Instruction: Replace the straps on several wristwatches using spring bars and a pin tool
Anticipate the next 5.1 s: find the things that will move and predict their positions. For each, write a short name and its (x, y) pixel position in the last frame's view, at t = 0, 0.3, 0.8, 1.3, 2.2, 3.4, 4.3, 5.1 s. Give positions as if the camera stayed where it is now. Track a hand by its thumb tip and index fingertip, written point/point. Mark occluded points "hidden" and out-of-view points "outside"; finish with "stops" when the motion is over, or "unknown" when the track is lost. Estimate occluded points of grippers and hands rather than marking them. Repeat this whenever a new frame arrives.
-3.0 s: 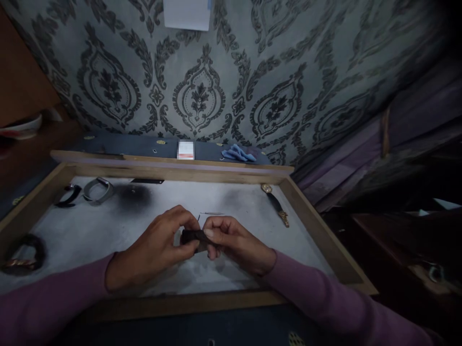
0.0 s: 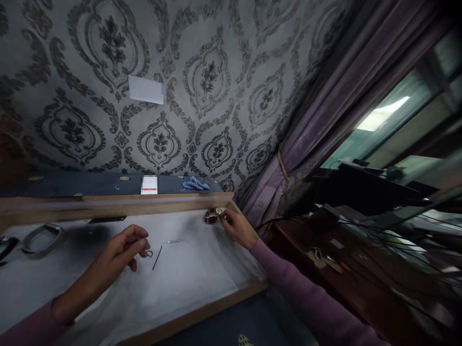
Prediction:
black smartwatch with grey band: (43, 238) (43, 238) (43, 238) (43, 238) (43, 238) (63, 238) (146, 249) (148, 247)
grey perforated watch strap: hidden hidden hidden hidden hidden hidden (145, 249) (152, 240)
left hand: (151, 239)/(147, 239) (153, 243)/(149, 241) (109, 203)/(105, 202) (122, 231)/(128, 229) (114, 227)/(117, 229) (48, 254)/(61, 256) (138, 259)/(144, 246) (143, 251)/(148, 238)
right hand: (224, 220)/(219, 219) (212, 224)/(213, 214) (183, 240)/(179, 236) (176, 242)/(175, 246) (176, 241)/(176, 248) (176, 236)/(175, 240) (152, 252)/(151, 245) (154, 244)/(151, 242)

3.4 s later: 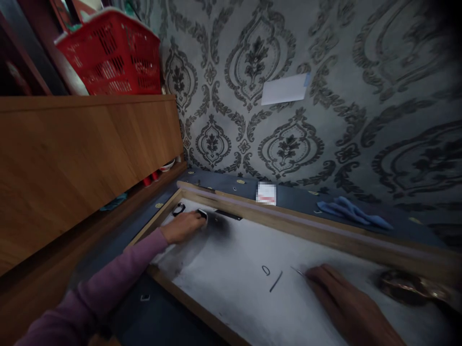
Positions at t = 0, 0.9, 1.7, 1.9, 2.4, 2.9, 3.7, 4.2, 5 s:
black smartwatch with grey band: (202, 217) (269, 267) (271, 265) (270, 269) (271, 268) (266, 266) (270, 270) (273, 266) (273, 278)
grey perforated watch strap: hidden (268, 268) (276, 263) (273, 265) (280, 257) (262, 254) (304, 257) (295, 252) (281, 244)
left hand: (196, 225)/(201, 230) (260, 273)/(267, 264) (266, 269)/(270, 257) (269, 272)/(271, 264) (269, 270)/(269, 262) (280, 278)/(273, 270) (255, 230)/(250, 223) (279, 279)/(274, 293) (271, 316)/(283, 275)
right hand: (308, 277)/(303, 280) (279, 279)/(273, 267) (279, 269)/(272, 263) (281, 271)/(273, 266) (289, 264)/(285, 260) (275, 278)/(274, 281) (296, 262)/(298, 265) (286, 248)/(283, 247) (275, 247)/(276, 246)

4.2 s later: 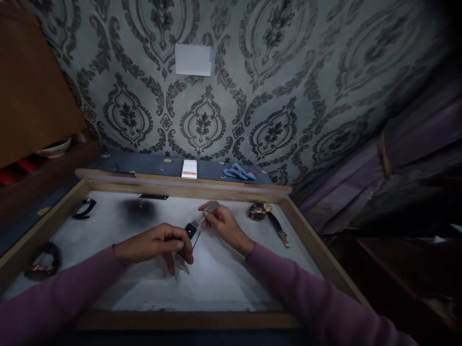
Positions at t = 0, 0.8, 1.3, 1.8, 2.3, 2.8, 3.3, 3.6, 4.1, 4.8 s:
black smartwatch with grey band: (191, 231) (191, 240) (194, 239) (191, 244) (190, 248) stops
grey perforated watch strap: (206, 211) (199, 209) (195, 207) (194, 211) stops
thin silver pin tool: hidden hidden hidden hidden (218, 229) (214, 227) (207, 227) (199, 230) (201, 227) (200, 232)
left hand: (191, 242)/(190, 254) (191, 271)/(200, 233) (196, 237)/(202, 233) (201, 262)/(199, 236) (196, 267)/(198, 230) (197, 265)/(200, 230) (198, 270)/(200, 230) (197, 274)/(199, 228) (197, 276)/(200, 228) (197, 281)/(200, 230)
right hand: (200, 211)/(199, 211) (194, 213)/(195, 212) (194, 216)/(193, 217) (193, 217)/(195, 219) (219, 213)/(216, 215) (218, 228)/(220, 231) (204, 224)/(202, 230) (198, 226)/(200, 236) (198, 228)/(199, 237) (195, 234)/(200, 243)

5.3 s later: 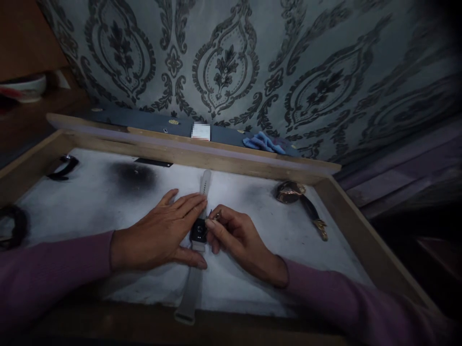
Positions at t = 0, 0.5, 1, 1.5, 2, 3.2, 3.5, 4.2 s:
thin silver pin tool: (213, 218) (212, 220) (212, 221) (208, 238) (207, 235) (212, 222) (212, 222) (208, 233)
right hand: (205, 221)/(211, 232) (204, 224)/(211, 236) (205, 224)/(211, 237) (205, 238)/(205, 250) (203, 234)/(208, 249) (203, 226)/(209, 236) (203, 227)/(209, 238) (201, 234)/(208, 247)

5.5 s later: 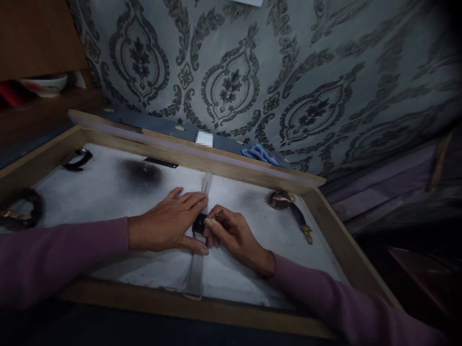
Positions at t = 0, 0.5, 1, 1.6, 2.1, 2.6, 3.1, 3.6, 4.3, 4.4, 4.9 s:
black smartwatch with grey band: (200, 224) (200, 223) (200, 223) (199, 224) (201, 223) (200, 223) (201, 222) (202, 225) (210, 233) stops
grey perforated watch strap: (206, 185) (207, 184) (207, 185) (206, 185) (206, 185) (207, 185) (210, 193) (209, 197) (214, 191) stops
thin silver pin tool: (213, 217) (211, 221) (213, 219) (209, 226) (216, 213) (211, 217) (204, 218) (201, 218) (216, 213) (219, 208) hidden
left hand: (211, 255)/(212, 206) (210, 254)/(213, 207) (210, 255)/(213, 207) (210, 254)/(212, 205) (210, 253)/(213, 205) (208, 257)/(214, 202) (206, 235)/(203, 204) (198, 232)/(199, 249) (195, 246)/(196, 258) (193, 246)/(194, 258) (191, 239)/(200, 255)
right hand: (206, 220)/(209, 229) (204, 222)/(209, 234) (205, 223)/(209, 233) (204, 226)/(208, 238) (211, 216)/(214, 226) (208, 220)/(204, 227) (202, 220)/(194, 217) (201, 220)/(196, 220) (216, 208)/(210, 216) (220, 205)/(214, 212) (205, 249)/(203, 227)

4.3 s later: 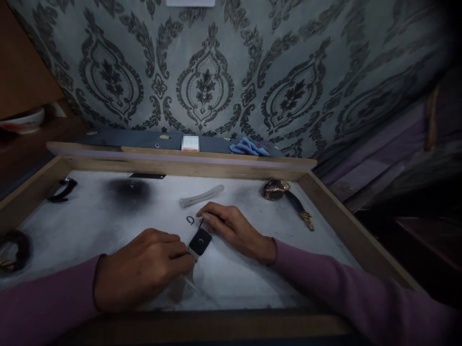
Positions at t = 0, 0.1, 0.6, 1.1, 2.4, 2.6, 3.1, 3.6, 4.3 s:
black smartwatch with grey band: (200, 241) (199, 242) (201, 240) (210, 243) (202, 233) (202, 234) (200, 232) stops
left hand: (185, 259)/(189, 271) (183, 259)/(187, 272) (179, 253)/(192, 267) (176, 249)/(193, 263) (191, 252)/(202, 263) (198, 257)/(197, 267) (201, 255)/(201, 241) (204, 256)/(205, 233) (204, 254)/(202, 230)
right hand: (203, 215)/(199, 224) (206, 211)/(203, 219) (199, 259)/(195, 235) (204, 258)/(197, 248) (199, 228)/(195, 228) (200, 228)/(191, 226) (199, 224)/(192, 226) (203, 223)/(206, 221) (211, 212)/(208, 217)

